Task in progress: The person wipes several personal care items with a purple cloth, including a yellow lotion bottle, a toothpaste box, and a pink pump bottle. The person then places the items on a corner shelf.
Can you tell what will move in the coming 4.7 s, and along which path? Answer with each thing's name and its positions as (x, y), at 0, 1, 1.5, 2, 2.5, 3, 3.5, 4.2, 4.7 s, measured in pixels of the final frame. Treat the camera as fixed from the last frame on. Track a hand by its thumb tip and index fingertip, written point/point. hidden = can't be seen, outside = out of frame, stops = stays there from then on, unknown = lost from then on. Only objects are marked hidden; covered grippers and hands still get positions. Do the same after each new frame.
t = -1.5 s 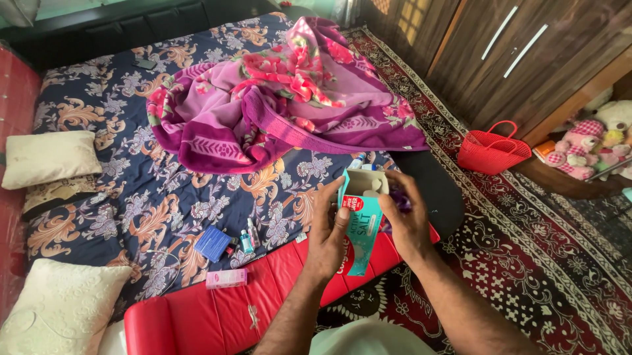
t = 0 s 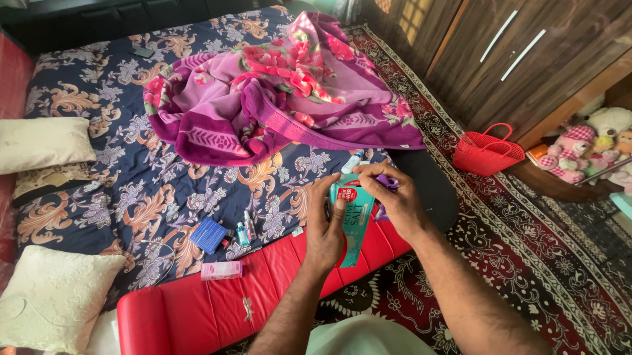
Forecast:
teal and red Colgate toothpaste box: (354, 221) (339, 226) (321, 189) (333, 197) (295, 211) (315, 225) (398, 220) (522, 335) (496, 352)
purple cloth: (386, 192) (341, 170) (327, 193) (357, 205) (346, 264) (362, 192) (412, 231) outside outside
left hand: (346, 199)/(339, 177) (319, 176)/(327, 167) (311, 168)/(311, 166) (307, 160)/(301, 158) (247, 166)/(279, 143) (289, 164)/(318, 160) (391, 188)/(414, 185) (516, 277)/(523, 278) (494, 280)/(500, 265)
right hand: (364, 182)/(359, 181) (339, 202)/(332, 181) (335, 232)/(323, 201) (333, 227)/(335, 202) (319, 225)/(302, 218) (348, 210)/(361, 190) (370, 252)/(416, 211) outside outside/(544, 339)

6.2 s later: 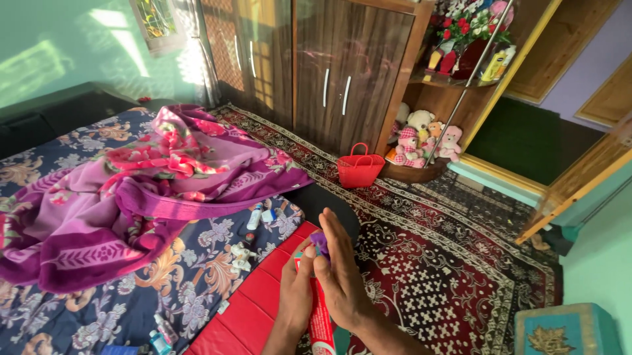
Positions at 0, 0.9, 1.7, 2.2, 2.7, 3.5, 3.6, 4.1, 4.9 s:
teal and red Colgate toothpaste box: (321, 301) (328, 236) (340, 254) (343, 259) (340, 280) (346, 288) (346, 289) (325, 275) (310, 264)
purple cloth: (320, 242) (333, 224) (348, 220) (362, 244) (363, 239) (365, 226) (359, 228) (358, 313) (325, 261)
left hand: (310, 247)/(329, 242) (319, 192)/(332, 186) (320, 204)/(330, 199) (310, 207)/(326, 200) (299, 220)/(331, 214) (334, 262)/(325, 233) (331, 262)/(323, 235) (299, 248)/(304, 225) (329, 271)/(316, 245)
right hand: (322, 258)/(327, 217) (333, 241)/(344, 199) (342, 234)/(353, 204) (366, 244)/(349, 246) (357, 276)/(337, 268) (373, 239)/(372, 203) (366, 237)/(363, 202) (331, 321)/(327, 297) (330, 275)/(335, 225)

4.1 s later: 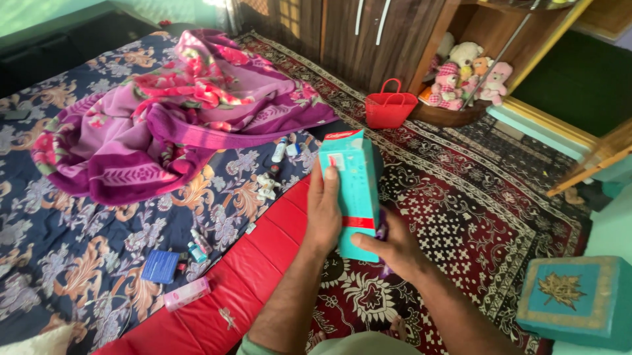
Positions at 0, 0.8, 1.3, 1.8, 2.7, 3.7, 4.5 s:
teal and red Colgate toothpaste box: (353, 197) (340, 184) (394, 190) (467, 184) (427, 159) (504, 126) (572, 119)
purple cloth: (382, 235) (357, 180) (423, 170) (435, 181) (455, 199) (479, 200) (623, 108)
left hand: (330, 168)/(335, 147) (359, 192)/(347, 167) (407, 202)/(394, 175) (489, 194)/(463, 167) (431, 137)/(434, 121) (518, 142)/(499, 125) (575, 116)/(567, 107)
right hand: (355, 239)/(352, 219) (362, 192)/(369, 145) (441, 150)/(405, 145) (488, 149)/(475, 152) (440, 193)/(421, 185) (513, 184)/(474, 177) (630, 97)/(593, 98)

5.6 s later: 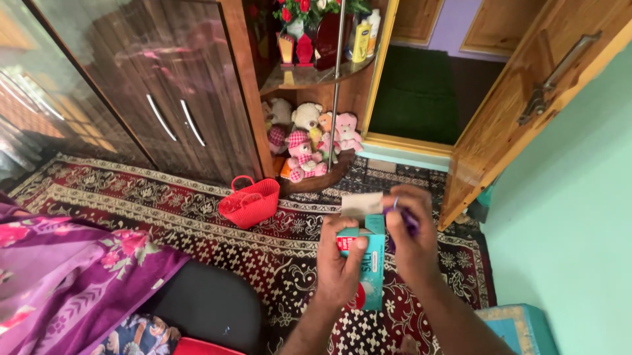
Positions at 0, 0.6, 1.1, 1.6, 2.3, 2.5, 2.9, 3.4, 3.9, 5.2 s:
teal and red Colgate toothpaste box: (363, 262) (383, 214) (350, 211) (384, 182) (467, 134) (453, 117) (416, 85) (402, 75) (405, 57) (407, 74)
purple cloth: (403, 223) (393, 175) (355, 180) (396, 163) (469, 107) (457, 88) (412, 51) (397, 38) (403, 21) (413, 47)
left hand: (361, 238)/(355, 225) (362, 186)/(359, 183) (326, 186)/(323, 183) (361, 165)/(355, 160) (449, 113)/(431, 114) (435, 95)/(421, 97) (408, 55)/(398, 55) (393, 42)/(382, 42) (395, 25)/(385, 26) (390, 49)/(384, 55)
right hand: (387, 214)/(383, 205) (381, 177)/(372, 183) (345, 182)/(334, 166) (385, 171)/(378, 142) (461, 107)/(451, 105) (449, 87)/(439, 85) (406, 48)/(397, 50) (392, 37)/(384, 39) (401, 19)/(392, 19) (416, 69)/(413, 43)

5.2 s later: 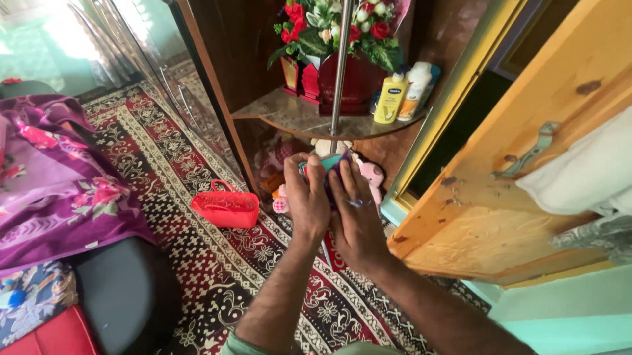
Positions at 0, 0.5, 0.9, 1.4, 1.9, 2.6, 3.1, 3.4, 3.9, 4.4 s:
teal and red Colgate toothpaste box: (329, 202) (292, 209) (271, 213) (261, 213) (275, 208) (314, 232) (307, 254) (278, 234) (292, 239) (248, 249)
purple cloth: (341, 173) (297, 181) (272, 187) (261, 181) (275, 176) (283, 241) (288, 285) (272, 275) (295, 310) (335, 280)
left hand: (313, 158)/(313, 159) (268, 165)/(273, 165) (250, 166)/(253, 165) (240, 165)/(242, 165) (254, 169)/(253, 168) (273, 186)/(279, 185) (256, 200)/(266, 196) (226, 201)/(223, 196) (253, 277)/(233, 181) (238, 253)/(251, 198)
right hand: (335, 205)/(335, 170) (295, 209)/(291, 174) (278, 209)/(267, 173) (271, 205)/(254, 172) (281, 209)/(276, 176) (339, 217)/(320, 227) (326, 230)/(283, 243) (350, 253)/(297, 244) (323, 284)/(295, 268) (343, 240)/(321, 259)

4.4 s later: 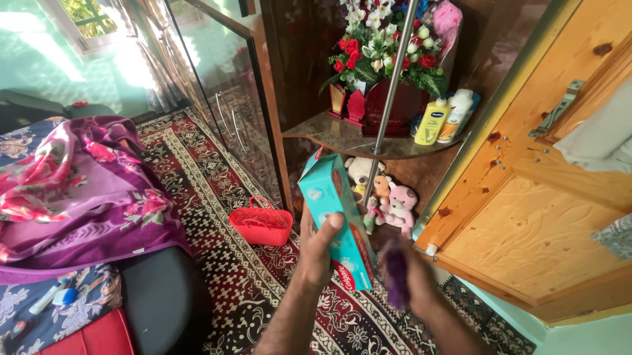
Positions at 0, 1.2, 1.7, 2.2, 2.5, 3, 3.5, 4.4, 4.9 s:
teal and red Colgate toothpaste box: (337, 222) (363, 209) (373, 219) (375, 219) (375, 213) (374, 218) (376, 226) (386, 240) (375, 261)
purple cloth: (395, 273) (380, 211) (398, 211) (394, 226) (397, 209) (400, 211) (410, 205) (395, 210) (386, 213)
left hand: (338, 217)/(333, 184) (356, 203)/(353, 175) (382, 214)/(366, 180) (374, 211)/(375, 191) (375, 213)/(379, 192) (394, 230)/(384, 204) (394, 231)/(393, 218) (394, 245)/(395, 233) (388, 257)/(387, 239)
right hand: (403, 235)/(380, 254) (371, 227)/(369, 204) (394, 205)/(393, 185) (410, 229)/(400, 190) (396, 226)/(404, 188) (395, 220)/(408, 181) (407, 210)/(392, 192) (426, 206)/(404, 206) (387, 216)/(375, 212)

